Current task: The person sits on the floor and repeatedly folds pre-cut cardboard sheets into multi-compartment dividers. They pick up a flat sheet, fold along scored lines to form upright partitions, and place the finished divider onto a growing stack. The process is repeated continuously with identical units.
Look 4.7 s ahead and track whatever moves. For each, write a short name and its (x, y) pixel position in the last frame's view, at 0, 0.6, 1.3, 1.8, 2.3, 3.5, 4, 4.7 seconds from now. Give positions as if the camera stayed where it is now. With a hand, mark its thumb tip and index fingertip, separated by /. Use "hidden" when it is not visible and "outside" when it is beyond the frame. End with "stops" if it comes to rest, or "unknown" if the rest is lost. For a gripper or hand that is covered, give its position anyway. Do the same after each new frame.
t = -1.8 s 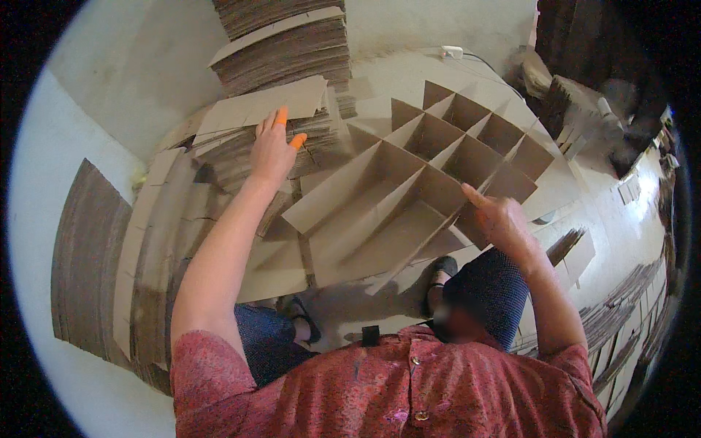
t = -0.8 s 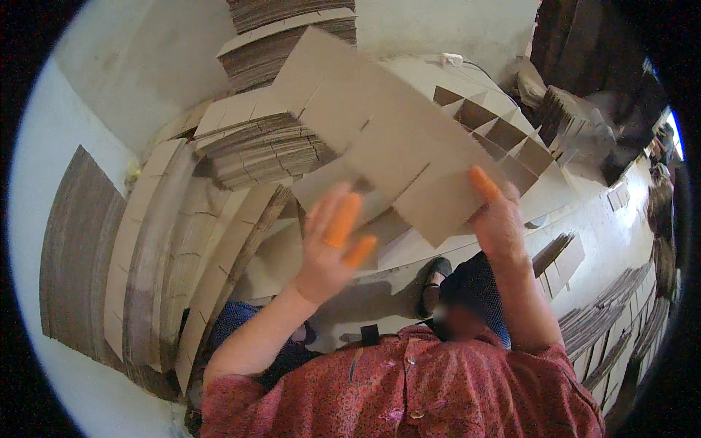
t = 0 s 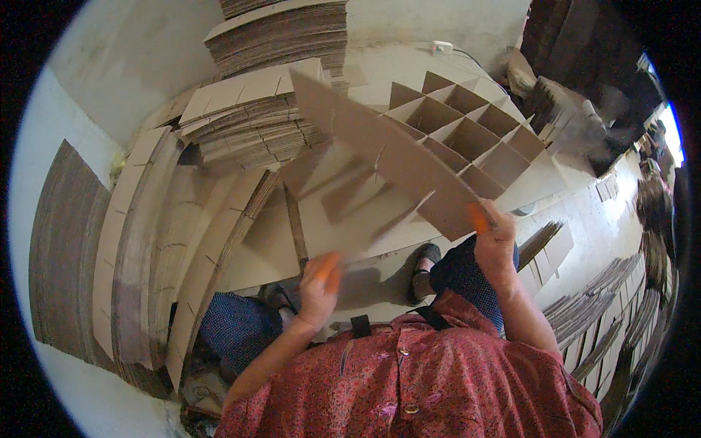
cardboard grid divider: (433, 151) (424, 152) (425, 158) (425, 152) (417, 150) (420, 151) (443, 156) (635, 226)
short slotted cardboard strip: (389, 151) (382, 160) (387, 163) (394, 165) (384, 169) (402, 185) (394, 187) hidden
left hand: (337, 269)/(337, 255) (338, 269)/(339, 254) (379, 238)/(376, 226) (346, 232)/(342, 215) (340, 220)/(333, 203) (319, 185)/(313, 177) (327, 189)/(341, 184) (362, 282)/(368, 272)
right hand: (470, 210)/(467, 202) (459, 208)/(456, 201) (459, 214)/(455, 207) (462, 222)/(470, 195) (426, 190)/(413, 155) (427, 193)/(413, 162) (444, 185)/(455, 176) (615, 228)/(639, 214)

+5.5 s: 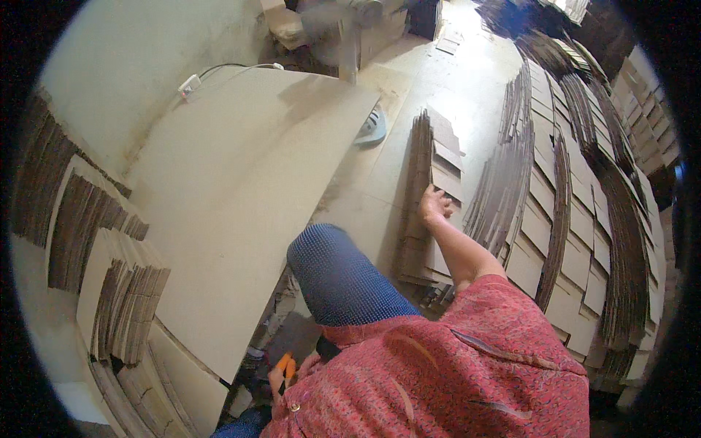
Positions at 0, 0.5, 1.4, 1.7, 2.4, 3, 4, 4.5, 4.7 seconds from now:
cardboard grid divider: (436, 192) (417, 199) stops
short slotted cardboard strip: (96, 279) (96, 279) (101, 266) (104, 269) (205, 283) (163, 299) (189, 302) (154, 311) (155, 316)
long slotted cardboard strip: hidden hidden hidden (138, 399) (174, 422) (225, 432) (252, 423) (226, 436) outside
long slotted cardboard strip: hidden hidden hidden hidden hidden (154, 406) (173, 420) (223, 421) (228, 425)
left hand: (297, 360)/(291, 349) (287, 358)/(280, 343) (110, 255)/(106, 252) (127, 280)/(117, 266) (170, 392)/(171, 396) (210, 362)/(207, 360) (157, 385)/(157, 387) (204, 369)/(199, 359) (202, 373)/(200, 372)
right hand: (429, 193)/(434, 187) (415, 210)/(432, 201) (303, 260)/(291, 254) (269, 279)/(261, 273) (268, 296)/(269, 291) (233, 315)/(230, 311) (226, 318)/(203, 308) (224, 333)/(179, 334) (231, 340)/(188, 338)

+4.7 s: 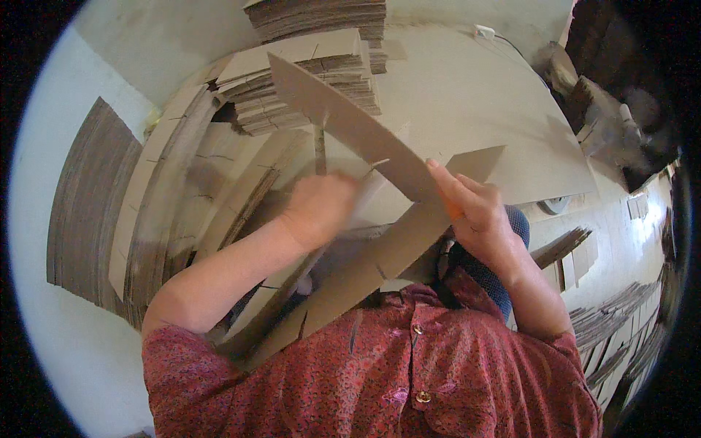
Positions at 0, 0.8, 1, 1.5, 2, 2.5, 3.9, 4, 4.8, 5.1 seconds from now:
short slotted cardboard strip: (356, 126) (374, 177) (360, 175) (366, 172) (368, 152) (404, 160) hidden hidden (510, 132) (487, 124)
long slotted cardboard strip: (372, 263) (377, 275) (370, 270) (372, 273) (380, 269) (397, 264) (410, 186) (410, 186) (407, 201) (413, 204)
long slotted cardboard strip: (312, 257) (337, 254) (330, 255) (337, 265) (345, 248) (370, 227) (387, 171) (387, 171) (378, 178) (383, 181)
long slotted cardboard strip: (243, 192) (243, 192) (243, 192) (220, 216) (282, 235) (313, 207) (365, 155) (361, 160) (339, 165) (342, 167)
short slotted cardboard strip: (296, 49) (296, 49) (296, 49) (296, 49) (296, 49) (296, 49) (459, 71) (464, 73) (452, 116) (451, 142)
left hand: (342, 201)/(339, 198) (357, 193)/(355, 182) (269, 178)/(255, 169) (250, 176)/(243, 177) (332, 158)/(325, 158) (365, 139)/(361, 141) (392, 149)/(390, 131) (384, 156)/(379, 142) (332, 158)/(332, 152) (332, 159)/(332, 150)
right hand: (449, 199)/(431, 162) (430, 200)/(413, 173) (414, 194)/(399, 155) (426, 203)/(410, 173) (440, 197)/(421, 163) (459, 185)/(437, 156) (537, 140)/(532, 131) (542, 144)/(537, 134) (529, 181)/(526, 174) (521, 191)/(517, 182)

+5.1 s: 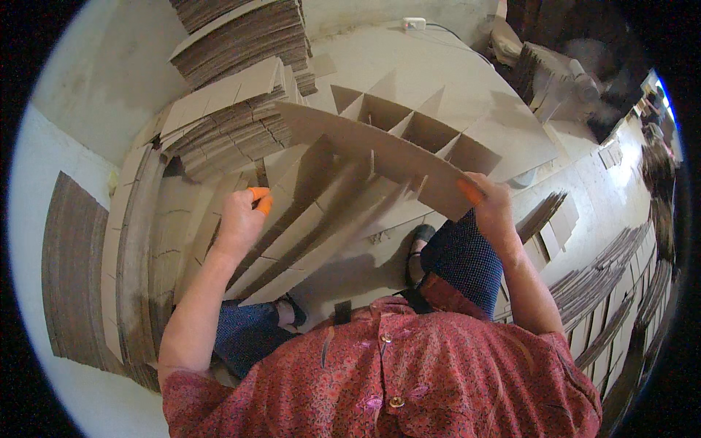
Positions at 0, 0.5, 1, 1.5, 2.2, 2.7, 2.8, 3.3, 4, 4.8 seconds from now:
short slotted cardboard strip: (416, 125) (424, 126) (426, 126) (427, 125) (425, 100) (418, 98) (418, 98) (418, 98) (422, 105) (431, 100)
long slotted cardboard strip: (356, 224) (377, 213) (383, 234) (384, 238) (386, 201) (367, 208) (367, 208) (367, 208) (372, 207) (378, 205)
long slotted cardboard strip: (323, 208) (353, 189) (343, 199) (336, 209) (330, 180) (326, 181) (326, 181) (326, 181) (332, 187) (343, 184)
long slotted cardboard strip: (283, 203) (292, 174) (295, 174) (287, 182) (290, 164) (293, 158) (293, 158) (293, 158) (282, 173) (294, 159)
short slotted cardboard strip: (381, 153) (366, 139) (384, 154) (383, 153) (386, 133) (382, 126) (382, 126) (382, 126) (389, 132) (399, 131)
short slotted cardboard strip: (219, 94) (219, 94) (219, 94) (219, 94) (220, 98) (241, 94) (315, 107) (350, 148) (346, 160) (355, 154)
left hand: (269, 200)/(268, 190) (354, 188)/(344, 169) (353, 184)/(343, 180) (310, 160)/(296, 161) (256, 101)/(251, 89) (285, 114)/(288, 96) (338, 161)/(347, 136) (276, 119)/(275, 114) (358, 223)/(349, 210) (321, 186)/(319, 182)
right hand: (465, 186)/(460, 177) (450, 196)/(448, 188) (457, 213)/(454, 200) (465, 211)/(453, 178) (458, 165)/(448, 139) (422, 136)/(416, 121) (416, 132)/(404, 127) (440, 188)/(437, 184) (431, 204)/(429, 192) (440, 214)/(430, 184)

